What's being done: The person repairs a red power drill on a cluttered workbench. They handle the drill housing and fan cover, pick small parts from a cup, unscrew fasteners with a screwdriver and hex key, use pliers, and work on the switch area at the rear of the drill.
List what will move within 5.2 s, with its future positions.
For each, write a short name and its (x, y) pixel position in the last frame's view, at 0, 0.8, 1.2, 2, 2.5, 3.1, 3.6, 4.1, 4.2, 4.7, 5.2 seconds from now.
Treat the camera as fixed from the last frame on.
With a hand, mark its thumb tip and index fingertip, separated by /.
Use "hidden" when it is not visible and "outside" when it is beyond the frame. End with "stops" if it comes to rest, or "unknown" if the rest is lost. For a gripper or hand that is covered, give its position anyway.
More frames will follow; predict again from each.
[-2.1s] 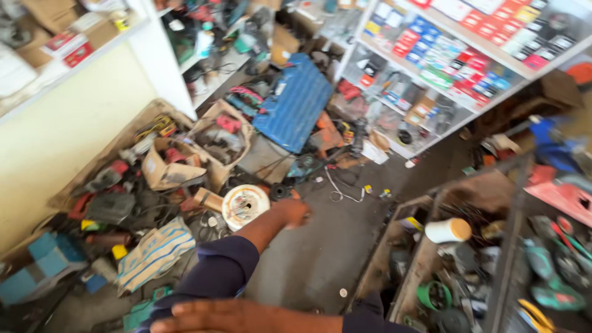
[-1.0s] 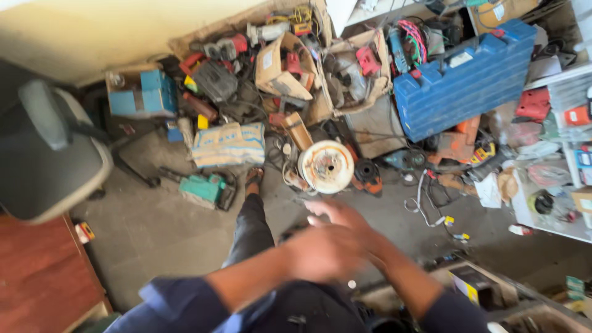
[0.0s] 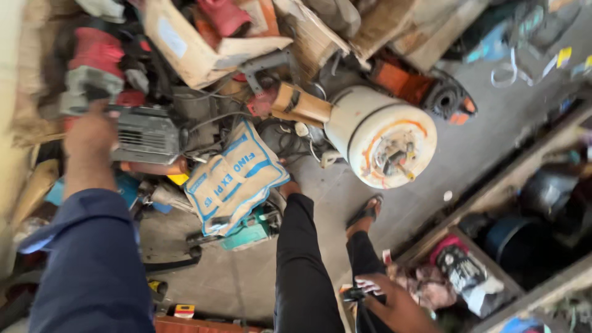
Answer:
small red power tool with metal nose: (92, 69) (328, 262) outside outside outside outside outside outside outside outside outside
left hand: (130, 96)/(109, 72) (311, 331)/(327, 309) outside outside outside outside outside outside outside outside outside
right hand: (350, 292)/(342, 266) (412, 312)/(387, 290) outside outside outside outside outside outside outside outside outside

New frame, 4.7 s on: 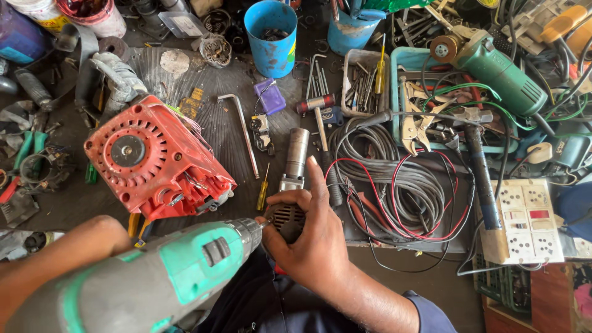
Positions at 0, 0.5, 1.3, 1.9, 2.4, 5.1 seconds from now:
small red power tool with metal nose: (290, 208) (289, 196) (310, 191) (308, 232) (295, 217) hidden
green cordless drill: (157, 277) (215, 266) (344, 152) (426, 168) (401, 154) (401, 154)
left hand: (156, 277)/(161, 197) (196, 302)/(233, 197) (294, 163)/(366, 143) (461, 202)/(446, 188) (250, 235)/(249, 224) outside
right hand: (269, 228)/(317, 162) (259, 230)/(287, 165) (260, 250)/(268, 238) (336, 275)/(352, 259) (283, 268)/(312, 170) outside

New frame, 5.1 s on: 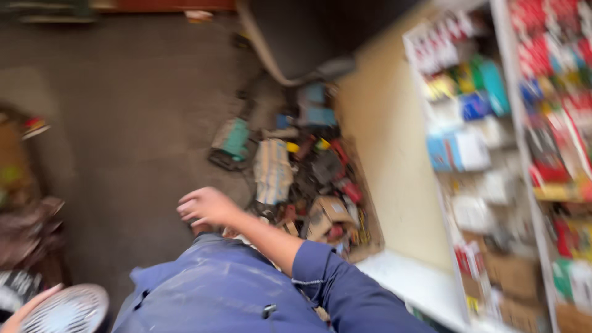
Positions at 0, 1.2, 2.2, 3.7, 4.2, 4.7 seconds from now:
left hand: outside/(52, 289) outside outside unknown
right hand: (176, 205)/(159, 200) outside outside outside outside outside

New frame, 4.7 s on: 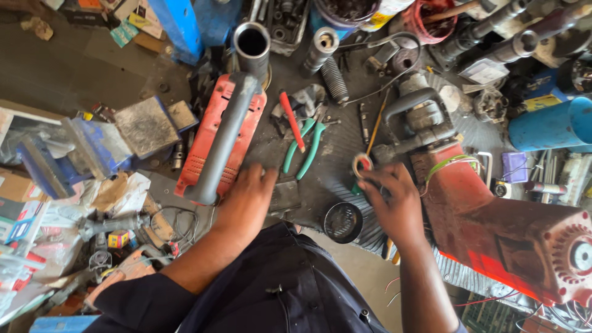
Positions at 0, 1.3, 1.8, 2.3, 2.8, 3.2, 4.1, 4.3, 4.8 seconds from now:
round black vented fan cover: (343, 222) (347, 221) (341, 221) (340, 220) (339, 218) (333, 215) (301, 140) stops
small tape roll: (363, 166) (322, 115) stops
green-handled pliers: (307, 141) (307, 141) (307, 141) (307, 141) (307, 141) (312, 129) (291, 115) (288, 119) (288, 119)
slim red utility knife: (292, 121) (292, 121) (292, 121) (292, 121) (288, 114) (285, 109) (270, 85) (272, 100) (272, 100)
left hand: (260, 192)/(267, 176) (268, 170)/(269, 159) (332, 163)/(329, 160) (349, 151)/(350, 142) (345, 91)/(350, 74) (311, 165)/(301, 121) (285, 132)/(277, 101) (284, 154)/(289, 128) (363, 206)/(401, 183)
right hand: (361, 187)/(364, 174) (356, 231)/(366, 226) (352, 228)/(352, 243) (346, 229)/(348, 245) (346, 229)/(347, 246) (340, 227)/(341, 245) (296, 192)/(298, 177) (313, 236)/(312, 220) (380, 246)/(392, 230)

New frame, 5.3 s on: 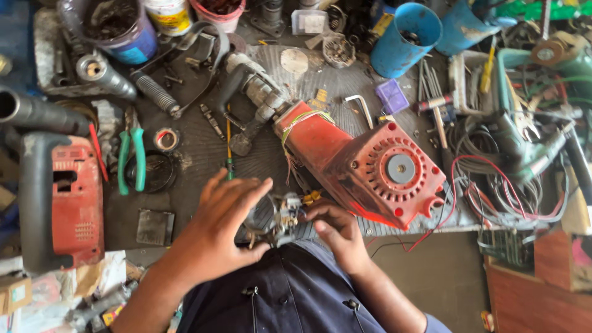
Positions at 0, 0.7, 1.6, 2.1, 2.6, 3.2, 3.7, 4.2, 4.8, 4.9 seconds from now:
round brush holder ring: (273, 217) (253, 243) (119, 147) stops
yellow-handled pliers: (312, 197) (312, 197) (312, 197) (312, 197) (312, 197) (321, 206) (235, 198) (228, 210) stops
large silver hex key: (364, 108) (364, 108) (364, 108) (364, 108) (364, 108) (364, 108) (364, 108) (386, 134) (443, 122) (479, 109)
left hand: (265, 247)/(267, 181) (258, 286)/(225, 223) (145, 202)/(98, 176) (49, 99)/(39, 70) outside (343, 227)/(331, 201) (257, 212)/(253, 199) (307, 211)/(299, 194) outside/(558, 97) (503, 158)/(487, 121)
right hand: (314, 226)/(303, 218) (288, 254)/(265, 241) outside outside outside (404, 213)/(405, 201) (388, 173)/(396, 165) (406, 158)/(407, 165) (425, 221)/(427, 206) (411, 214)/(446, 187)

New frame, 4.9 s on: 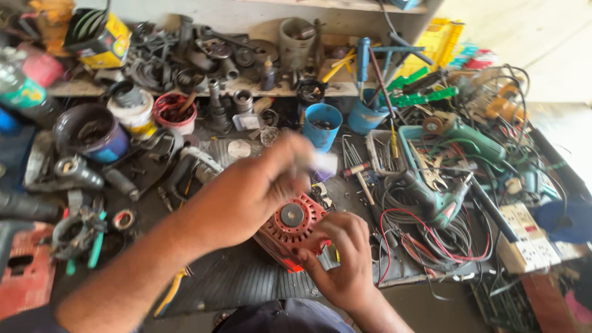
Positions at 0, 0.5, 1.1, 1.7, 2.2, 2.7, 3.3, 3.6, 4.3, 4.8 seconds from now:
large silver hex key: (310, 165) (243, 160) (291, 209) (228, 185) (232, 174) (254, 207) (283, 250) (225, 262) (326, 164) (322, 152)
left hand: (307, 191)/(306, 170) (282, 202)/(290, 199) (288, 205)/(286, 199) (283, 219)/(268, 194) (293, 196)/(275, 187) (297, 201)/(272, 172) (291, 263)/(300, 269) (255, 273)/(275, 278) (298, 209)/(311, 195) (310, 207)/(318, 171)
right hand: (297, 253)/(315, 225) (279, 262)/(330, 203) (280, 263)/(327, 204) (281, 273)/(316, 215) (358, 131)/(334, 145) outside (340, 238)/(329, 236) (345, 213)/(337, 205) (295, 192)/(304, 180) (303, 179)/(303, 161)

